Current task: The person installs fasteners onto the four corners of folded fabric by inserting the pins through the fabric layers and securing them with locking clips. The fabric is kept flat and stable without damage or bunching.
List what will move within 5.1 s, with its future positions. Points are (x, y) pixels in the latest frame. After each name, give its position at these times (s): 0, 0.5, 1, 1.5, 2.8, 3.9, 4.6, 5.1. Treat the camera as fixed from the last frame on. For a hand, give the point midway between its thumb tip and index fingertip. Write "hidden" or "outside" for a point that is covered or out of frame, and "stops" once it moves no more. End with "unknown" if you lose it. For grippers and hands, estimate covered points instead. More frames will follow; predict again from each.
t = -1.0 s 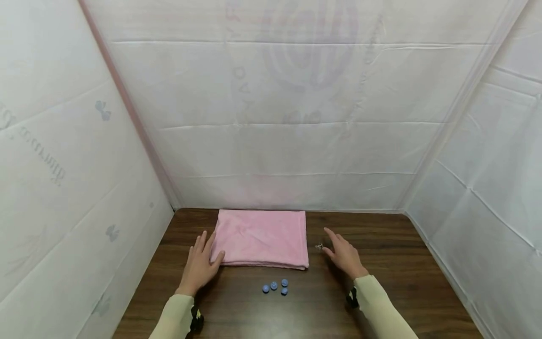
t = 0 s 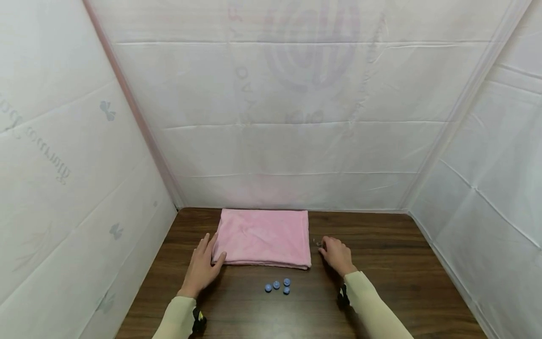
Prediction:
small metal pin: hidden (320, 245) (325, 243) (331, 243) hidden hidden (325, 246) (313, 244)
left hand: (214, 245) (215, 246) (237, 244) (271, 256) (302, 276) (299, 261) (291, 249) (286, 245)
right hand: (315, 250) (315, 251) (320, 247) (326, 246) (332, 253) (329, 253) (322, 250) (312, 244)

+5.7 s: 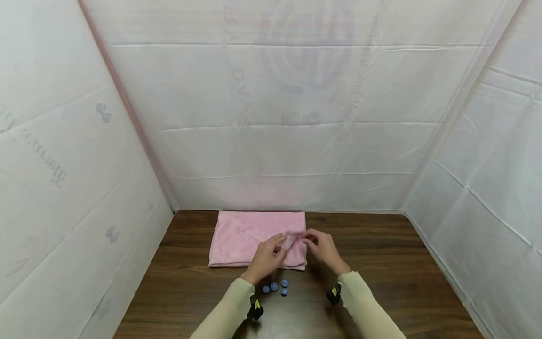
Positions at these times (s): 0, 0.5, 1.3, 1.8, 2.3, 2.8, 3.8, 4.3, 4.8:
right hand: (296, 240) (288, 233) (283, 234) (281, 235) (280, 234) (282, 234) (279, 235) stops

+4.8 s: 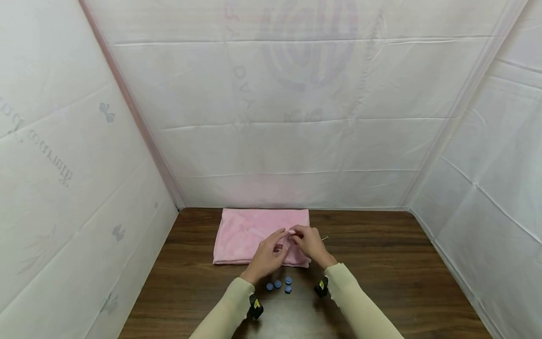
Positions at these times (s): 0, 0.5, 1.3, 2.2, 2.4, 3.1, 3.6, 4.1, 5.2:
round blue locking clip: (269, 286) (269, 286) (269, 286) (272, 289) (272, 288) (269, 265) (270, 249) (275, 239) (279, 238)
left hand: (281, 241) (269, 249) (266, 288) (267, 291) (267, 291) (262, 269) (264, 254) (269, 242) (273, 240)

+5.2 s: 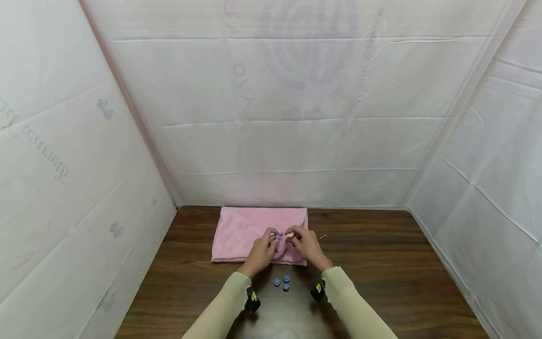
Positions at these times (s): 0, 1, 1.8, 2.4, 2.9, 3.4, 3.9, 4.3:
left hand: (271, 239) (274, 237) (275, 238) (276, 238) (276, 237) (276, 242) (281, 253) (277, 248)

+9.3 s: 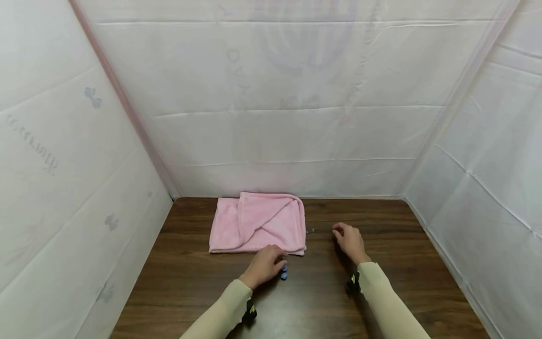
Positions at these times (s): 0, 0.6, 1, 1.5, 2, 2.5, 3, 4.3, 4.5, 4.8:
left hand: (280, 261) (293, 256) (297, 259) (294, 254) (284, 234) (274, 222) stops
right hand: (327, 230) (333, 234) (336, 236) (334, 236) (323, 228) (306, 221) (293, 216) (276, 215) stops

